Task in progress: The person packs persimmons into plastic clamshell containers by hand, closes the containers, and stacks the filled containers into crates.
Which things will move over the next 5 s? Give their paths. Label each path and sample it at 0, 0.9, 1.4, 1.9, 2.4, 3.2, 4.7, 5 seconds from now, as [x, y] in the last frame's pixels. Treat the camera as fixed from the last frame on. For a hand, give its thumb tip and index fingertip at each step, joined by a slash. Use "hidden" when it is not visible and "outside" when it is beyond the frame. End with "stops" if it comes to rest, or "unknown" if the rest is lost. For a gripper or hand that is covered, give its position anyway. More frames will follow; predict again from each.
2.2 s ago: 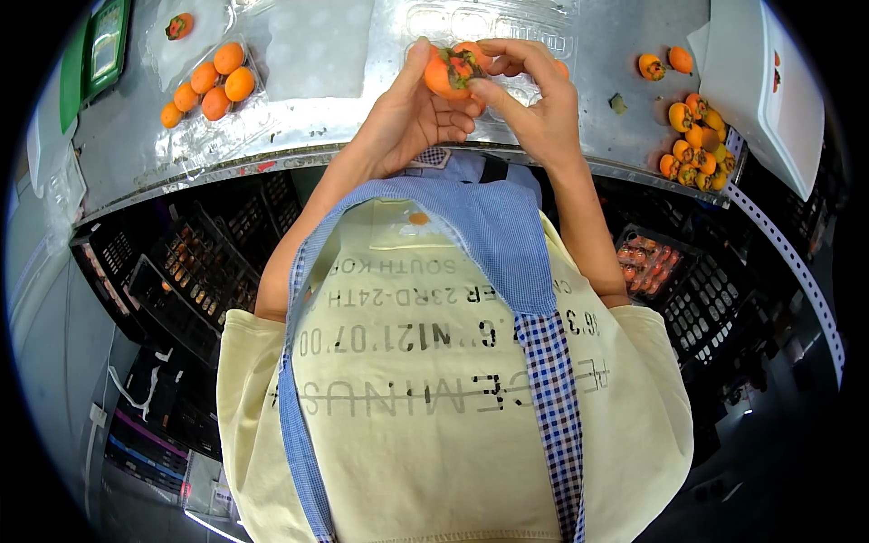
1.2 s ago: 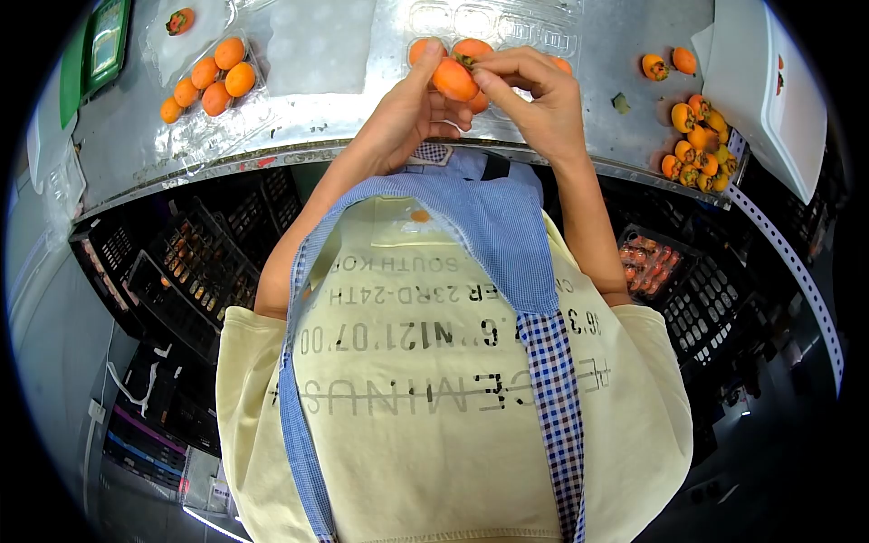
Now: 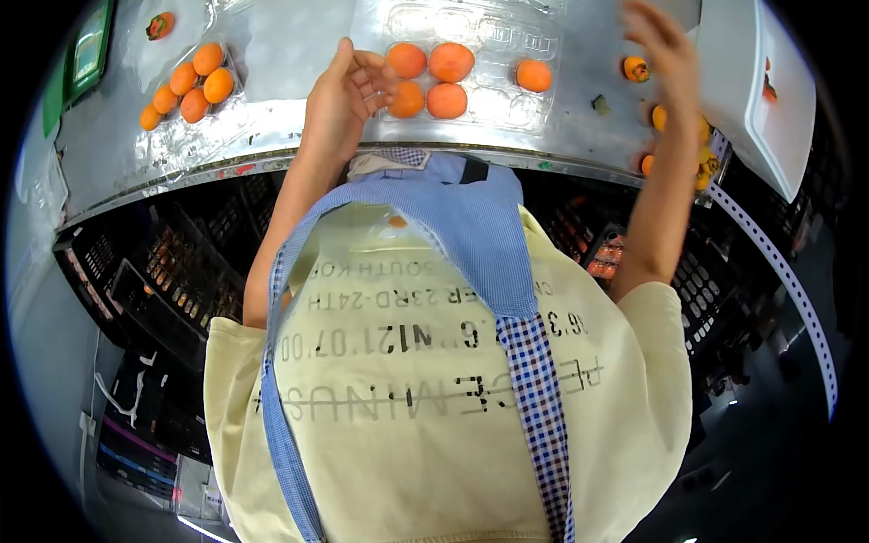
orange persimmon: [405, 99] [388, 104] [381, 92] [382, 91] [372, 92] [385, 89] hidden hidden
left hand: [344, 44]/[378, 66] [309, 68]/[327, 76] [390, 119]/[382, 61] [382, 101]/[391, 65] [400, 110]/[376, 60] [411, 113]/[390, 56] [340, 82]/[339, 61] [345, 78]/[349, 57]
right hand: [638, 26]/[635, 8] [399, 121]/[391, 86] [422, 59]/[394, 84] [402, 95]/[404, 63] [388, 104]/[398, 60] [393, 86]/[397, 57] [397, 79]/[387, 50] [390, 65]/[392, 25]

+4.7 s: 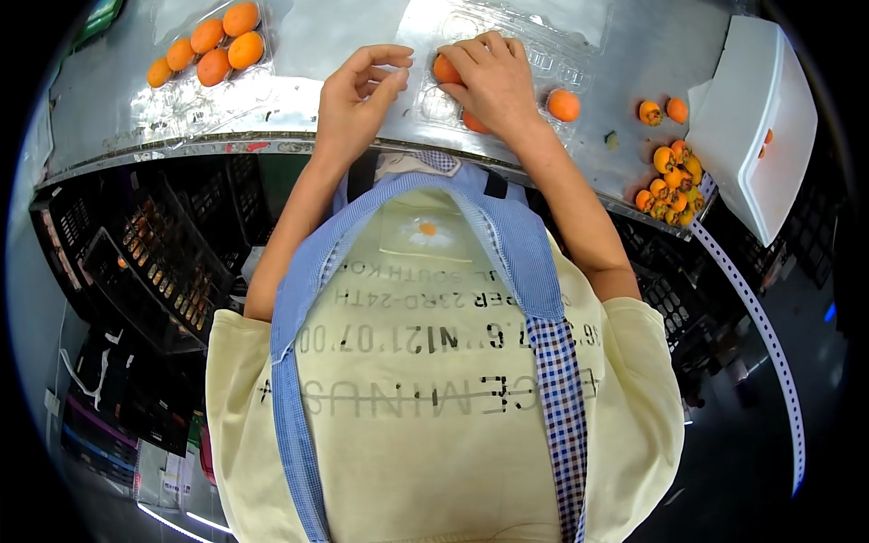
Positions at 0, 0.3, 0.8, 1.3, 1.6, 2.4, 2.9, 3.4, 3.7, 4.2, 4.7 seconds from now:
orange persimmon: [449, 68] [466, 54] [758, 107] hidden hidden hidden hidden hidden hidden hidden hidden
orange persimmon: [497, 80] [497, 80] [497, 80] [497, 80] [493, 81] [507, 83] [491, 91] [485, 87] [491, 92] [488, 90] [482, 88]
left hand: [404, 77]/[406, 55] [414, 75]/[418, 53] [422, 82]/[427, 62] [438, 82]/[442, 68] [434, 84]/[438, 69] [475, 76]/[488, 84] [467, 105]/[491, 52] [480, 120]/[490, 58] [477, 115]/[490, 63] [488, 124]/[490, 57] [483, 117]/[476, 54]
right hand: [448, 85]/[448, 54] [462, 74]/[471, 34] [766, 130]/[750, 97] [510, 99]/[503, 57] [503, 96]/[485, 55] [508, 101]/[503, 48] [483, 134]/[518, 69] [482, 128]/[520, 50] [479, 117]/[492, 55] [486, 111]/[498, 59] [501, 101]/[494, 65]

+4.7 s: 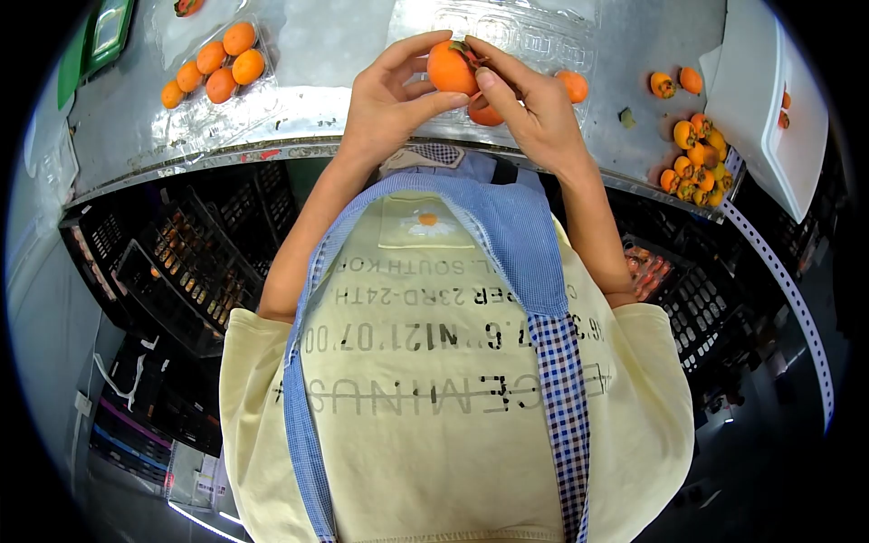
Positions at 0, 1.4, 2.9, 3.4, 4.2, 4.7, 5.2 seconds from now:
orange persimmon: [454, 68] [497, 129] hidden hidden hidden hidden hidden
orange persimmon: [486, 111] hidden [426, 97] [449, 58] [442, 66] [444, 69] [436, 76]
left hand: [464, 98]/[449, 37] [518, 166]/[505, 88] [400, 110]/[401, 72] [438, 104]/[434, 34] [458, 102]/[450, 31] [456, 105]/[452, 36] [442, 93]/[444, 42]
right hand: [479, 79]/[472, 46] [519, 147]/[508, 84] [435, 109]/[436, 77] [495, 45]/[446, 55] [459, 74]/[460, 40] [460, 86]/[462, 44] [452, 106]/[455, 45]

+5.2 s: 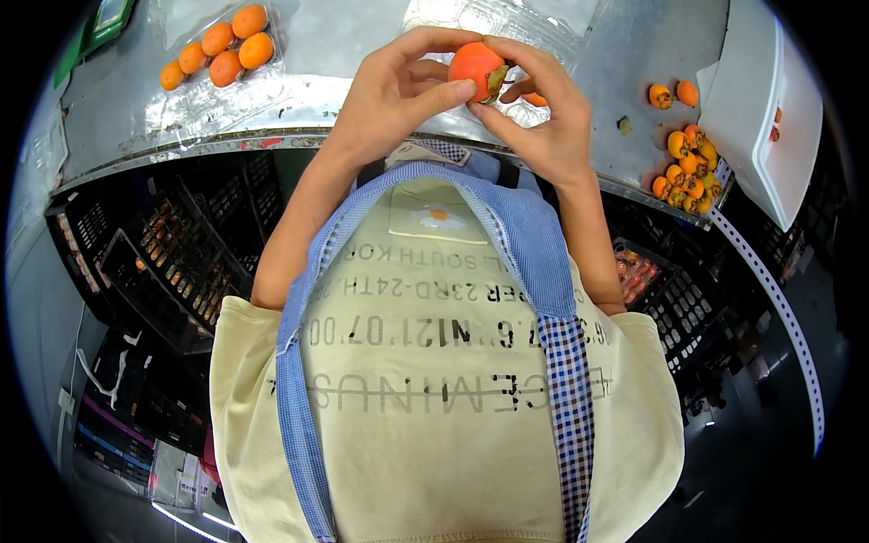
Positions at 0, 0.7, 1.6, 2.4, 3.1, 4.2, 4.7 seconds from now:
orange persimmon: [478, 72] [795, 144] hidden hidden hidden hidden hidden
orange persimmon: [536, 96] [536, 96] [534, 89] [503, 69] [705, 83] hidden hidden
yellow persimmon: hidden hidden hidden hidden outside [527, 27] [647, 131]
clear plastic clamshell: [492, 57] [492, 57] [492, 57] [492, 57] [479, 36] [481, 43] [518, 44]
left hand: [475, 89]/[477, 41] [471, 72]/[473, 58] [524, 110]/[536, 64] [506, 91]/[506, 49] [477, 56]/[472, 14] [471, 49]/[488, 15] [521, 46]/[505, 15]
right hand: [478, 103]/[491, 45] [788, 135]/[785, 124] [565, 87]/[542, 79] [520, 88]/[517, 58] [733, 110]/[716, 76] [522, 31]/[534, 9] [600, 105]/[621, 81]

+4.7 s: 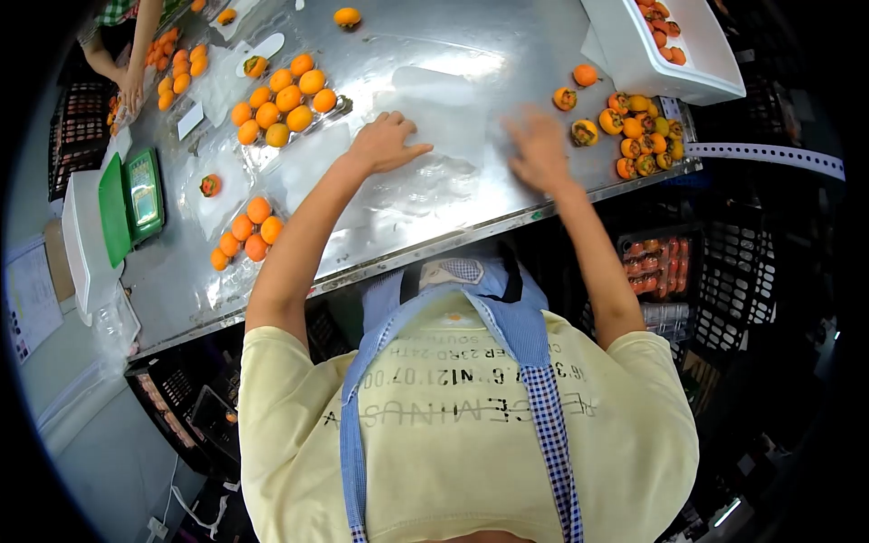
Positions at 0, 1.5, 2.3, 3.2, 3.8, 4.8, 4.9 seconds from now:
clear plastic clamshell: [441, 143] [794, 329] [756, 271] [764, 275] [770, 279] stops
labeled clamshell of persimmons: hidden [635, 267] [635, 267] [635, 267] [632, 264] [666, 308] [687, 311]
left hand: [429, 147]/[411, 130] [807, 303]/[806, 295] [757, 243]/[751, 227] [756, 264]/[761, 262] [632, 237]/[634, 235] [570, 224]/[572, 217] [569, 227]/[571, 215]
right hand: [512, 146]/[506, 118] [825, 345]/[821, 353] [763, 272]/[770, 267] [754, 276]/[759, 267] [643, 299]/[645, 287] [685, 324]/[683, 306] [710, 338]/[715, 317]

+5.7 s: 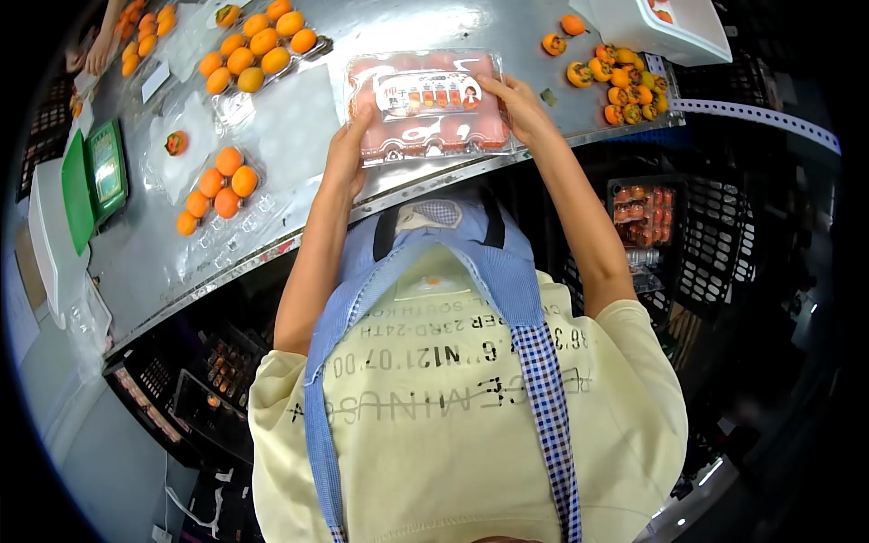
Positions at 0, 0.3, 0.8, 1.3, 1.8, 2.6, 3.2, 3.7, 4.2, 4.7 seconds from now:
labeled clamshell of persimmons: [428, 103] [406, 101] [414, 96] [419, 91] [418, 95] [408, 93] [409, 96] [425, 97] [438, 98] [438, 98]
white foam sheet: hidden hidden hidden hidden hidden hidden [435, 105] [435, 105] [427, 63] [422, 17]
left hand: [367, 107]/[380, 112] [359, 103]/[375, 111] [341, 130]/[364, 121] [369, 158]/[349, 147] [361, 149]/[343, 140] [372, 151]/[352, 142] [400, 167]/[383, 155] unknown
right hand: [481, 78]/[478, 80] [440, 98]/[452, 67] [396, 137]/[381, 111] [360, 157]/[353, 145] [345, 146]/[351, 133] [362, 141]/[348, 126] [409, 2]/outside unknown

